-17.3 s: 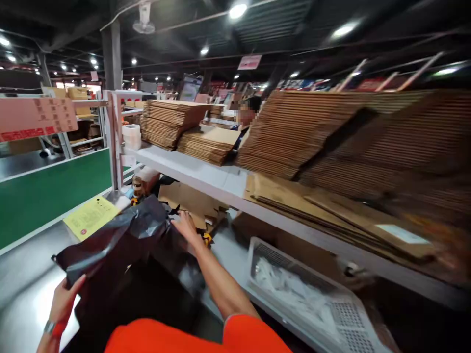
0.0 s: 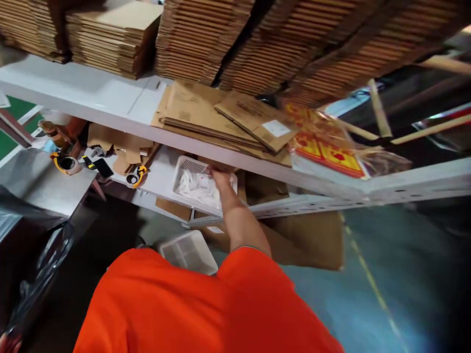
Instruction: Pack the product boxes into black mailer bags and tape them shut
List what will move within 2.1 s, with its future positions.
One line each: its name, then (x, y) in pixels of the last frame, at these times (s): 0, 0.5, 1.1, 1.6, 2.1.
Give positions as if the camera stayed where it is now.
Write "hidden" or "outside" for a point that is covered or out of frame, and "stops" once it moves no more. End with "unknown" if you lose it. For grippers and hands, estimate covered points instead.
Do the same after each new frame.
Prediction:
black plastic mailer bag: hidden hidden outside (0, 243) outside

